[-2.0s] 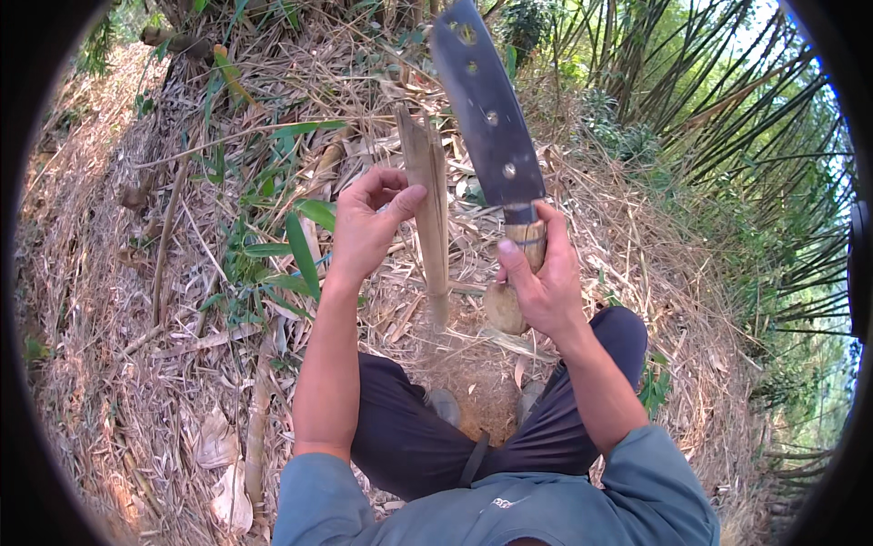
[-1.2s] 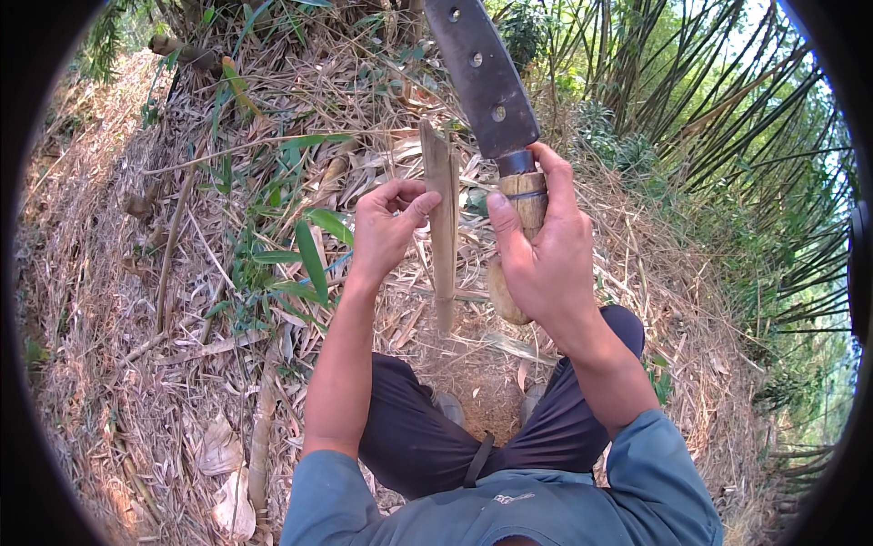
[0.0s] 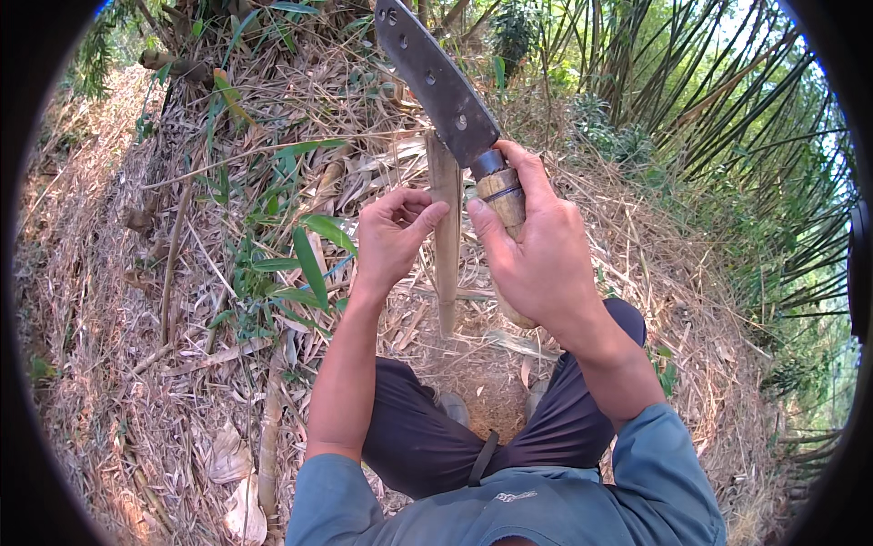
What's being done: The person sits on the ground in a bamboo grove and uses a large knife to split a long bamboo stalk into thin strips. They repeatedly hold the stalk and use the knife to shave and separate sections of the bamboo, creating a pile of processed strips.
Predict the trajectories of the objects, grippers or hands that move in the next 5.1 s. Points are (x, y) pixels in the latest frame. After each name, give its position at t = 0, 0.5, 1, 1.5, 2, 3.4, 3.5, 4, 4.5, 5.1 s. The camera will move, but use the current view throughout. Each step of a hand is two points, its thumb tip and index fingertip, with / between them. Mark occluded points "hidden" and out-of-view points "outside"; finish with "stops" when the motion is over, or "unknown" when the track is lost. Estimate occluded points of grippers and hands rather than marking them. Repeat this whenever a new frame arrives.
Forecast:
large knife with wooden handle: (472, 139) (486, 141) (498, 146) (510, 151) (505, 158) (485, 170) (482, 169) (473, 179) (497, 179) (522, 190)
long bamboo stalk: (446, 235) (455, 240) (464, 250) (470, 259) (470, 258) (456, 248) (455, 248) (457, 249) (484, 243) (489, 242)
left hand: (444, 206)/(438, 202) (458, 213)/(446, 211) (465, 218)/(454, 215) (474, 220)/(461, 207) (477, 223)/(465, 207) (439, 210)/(430, 193) (435, 211)/(428, 193) (430, 204)/(421, 196) (299, 101)/(278, 69) (494, 61)/(478, 43)
right hand: (484, 208)/(503, 154) (500, 210)/(515, 157) (513, 219)/(527, 167) (520, 220)/(538, 174) (518, 231)/(532, 178) (502, 237)/(512, 184) (503, 237)/(511, 181) (504, 248)/(510, 191) (540, 249)/(549, 205) (568, 262)/(573, 225)

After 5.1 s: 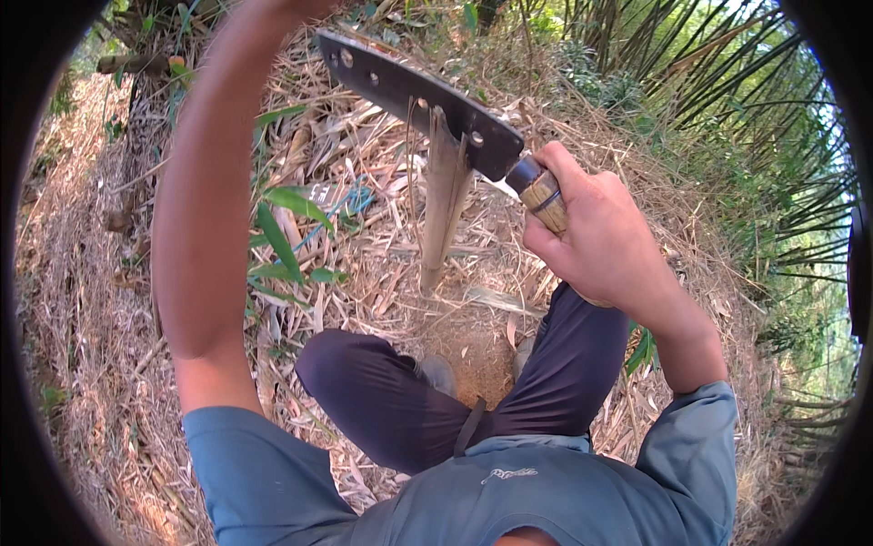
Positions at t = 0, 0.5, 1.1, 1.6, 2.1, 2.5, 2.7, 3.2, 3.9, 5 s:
large knife with wooden handle: (484, 143) (448, 224) (450, 236) (478, 202) (463, 290) (450, 280) (451, 271) (443, 237) (454, 281) (457, 273)
long bamboo stalk: (442, 205) (434, 202) (447, 178) (489, 151) (498, 347) (378, 343) (357, 319) (345, 242) (375, 207) (391, 207)
left hand: (447, 3)/outside (378, 123)/(385, 142) (384, 185)/(385, 196) (390, 170)/(402, 193) (240, 287)/(291, 207) (279, 357)/(252, 332) (247, 309)/(244, 299) (211, 185)/(229, 201) (269, 125)/(282, 147) (292, 129)/(304, 148)
right hand: (540, 223)/(547, 180) (497, 265)/(500, 238) (506, 245)/(508, 230) (530, 228)/(535, 215) (489, 305)/(499, 293) (468, 302)/(480, 297) (460, 297)/(474, 294) (451, 277)/(462, 273) (487, 336)/(494, 319) (486, 334)/(493, 313)

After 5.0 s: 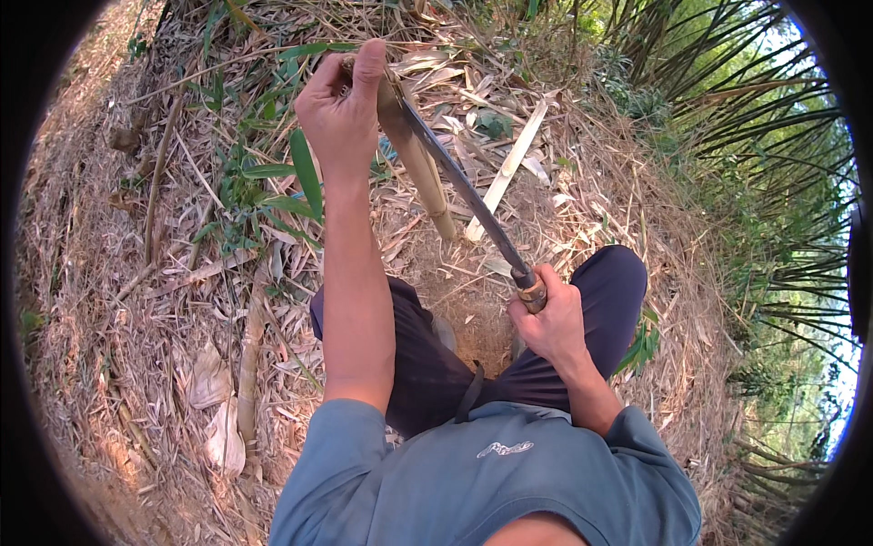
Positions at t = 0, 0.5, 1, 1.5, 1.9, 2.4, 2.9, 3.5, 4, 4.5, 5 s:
large knife with wooden handle: (496, 235) (505, 236) (515, 221) (452, 215) (467, 224) (463, 199) (445, 217) (489, 164) (469, 195) (494, 204) (529, 166)
long bamboo stalk: (416, 161) (424, 156) (433, 163) (404, 177) (411, 192) (430, 207) (406, 195) (488, 122) (471, 148) (527, 138) (667, 104)
thin bamboo sliver: hidden hidden hidden hidden hidden (467, 162) (495, 147) (542, 123) (470, 126) (519, 134) (501, 145)
left hand: (378, 45)/(378, 71) (410, 57)/(409, 71) (461, 73)/(426, 78) (398, 85)/(409, 110) (403, 88)/(417, 123) (440, 105)/(449, 132) (377, 99)/(391, 131) (191, 241)/(164, 165) (158, 232)/(179, 201) (163, 214)/(177, 192) (249, 135)/(250, 139)
right hand: (517, 300)/(526, 280) (516, 297)/(525, 279) (520, 298)/(527, 273) (464, 262)/(472, 244) (472, 271)/(476, 265) (474, 258)/(479, 239) (464, 261)/(465, 248) (495, 216)/(500, 198) (480, 229)/(487, 222) (493, 234)/(496, 235) (515, 226)/(514, 226)

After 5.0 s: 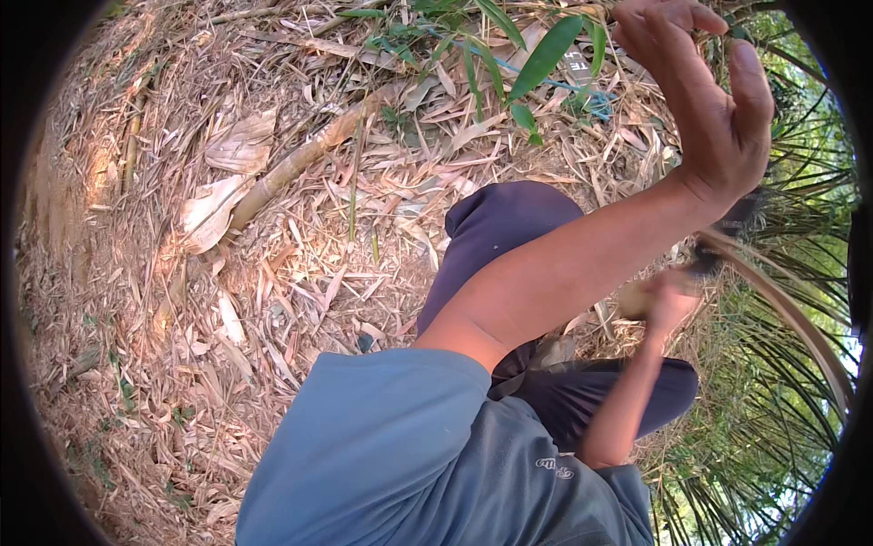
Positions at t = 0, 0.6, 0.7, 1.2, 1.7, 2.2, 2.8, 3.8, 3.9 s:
large knife with wooden handle: (709, 253) (615, 231) (605, 230) (614, 222) (611, 232) (595, 205) (618, 233) (608, 237) (610, 235)
long bamboo stalk: (784, 307) (676, 189) (721, 202) (706, 216) (695, 187) (687, 197) (678, 184) (709, 230) (706, 231)
thin bamboo sliver: (746, 242) (729, 231) (729, 216) (746, 279) (781, 349) stops
left hand: (738, 47)/(706, 31) (768, 110)/(747, 83) (775, 138)/(750, 105) (766, 118)/(728, 125) (740, 83)/(721, 90) (720, 103)/(731, 65) (701, 66)/(696, 84) (755, 131)/(720, 147) (753, 130)/(718, 146)
right hand: (659, 277)/(657, 275) (597, 258)/(603, 264) (588, 253)/(596, 258) (584, 254)/(582, 251) (587, 262)/(592, 258) (574, 252)/(587, 246) (592, 280)/(605, 272) (587, 272)/(592, 268) (587, 274)/(591, 268)

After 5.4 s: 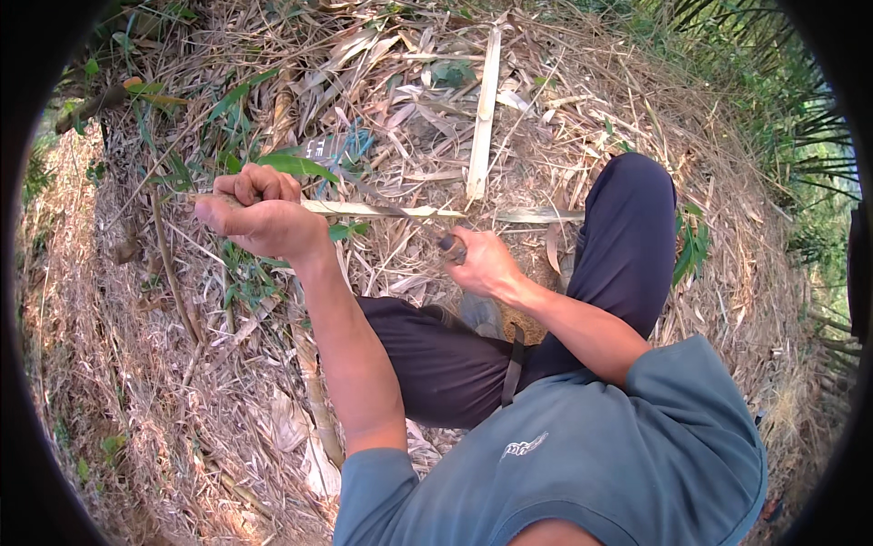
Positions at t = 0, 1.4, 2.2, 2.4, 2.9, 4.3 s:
large knife with wooden handle: (430, 231) (497, 190) (506, 215) stops
long bamboo stalk: (348, 209) (364, 180) (331, 182) (333, 180) (333, 182) (327, 166)
left hand: (187, 207)/(244, 205) (228, 125)/(282, 132) (207, 132)/(237, 146) (207, 132)/(233, 146) (199, 142)/(224, 155) (229, 136)/(229, 134)
right hand: (455, 263)/(458, 245) (490, 226)/(491, 227) (497, 225)/(495, 230) (497, 224)/(494, 230) (492, 227)/(490, 230) (490, 234)/(489, 239)

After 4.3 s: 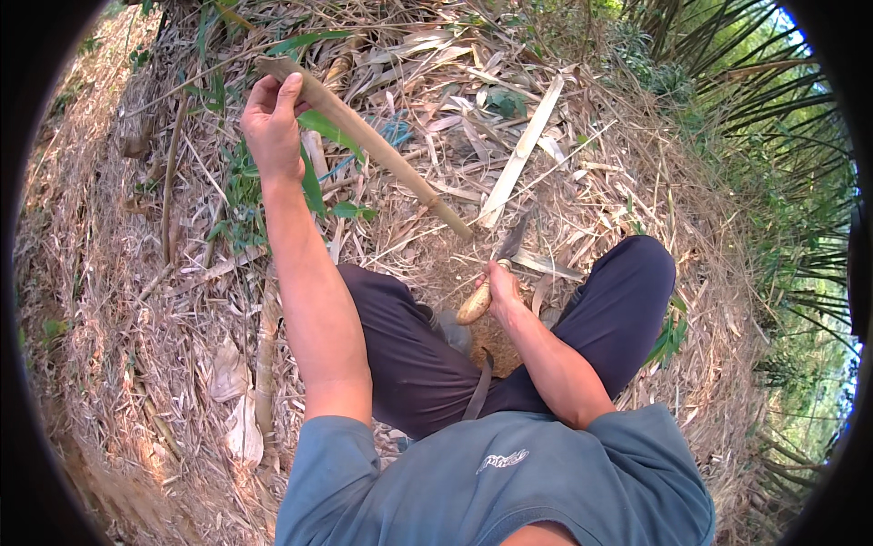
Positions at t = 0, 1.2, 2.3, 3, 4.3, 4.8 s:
large knife with wooden handle: (507, 250) (473, 221) (476, 216) (494, 190) (528, 59) (524, 61)
long bamboo stalk: (371, 143) (382, 167) (386, 158) (411, 169) (481, 171) (489, 171)
left hand: (293, 75)/(293, 74) (288, 74)/(298, 95) (319, 61)/(323, 82) (349, 80)/(365, 85) (495, 130)/(477, 119) (504, 133)/(482, 120)
right hand: (487, 263)/(485, 268) (468, 258)/(472, 258) (466, 257)/(471, 256) (487, 243)/(487, 236) (554, 167)/(566, 140) (554, 161)/(567, 142)

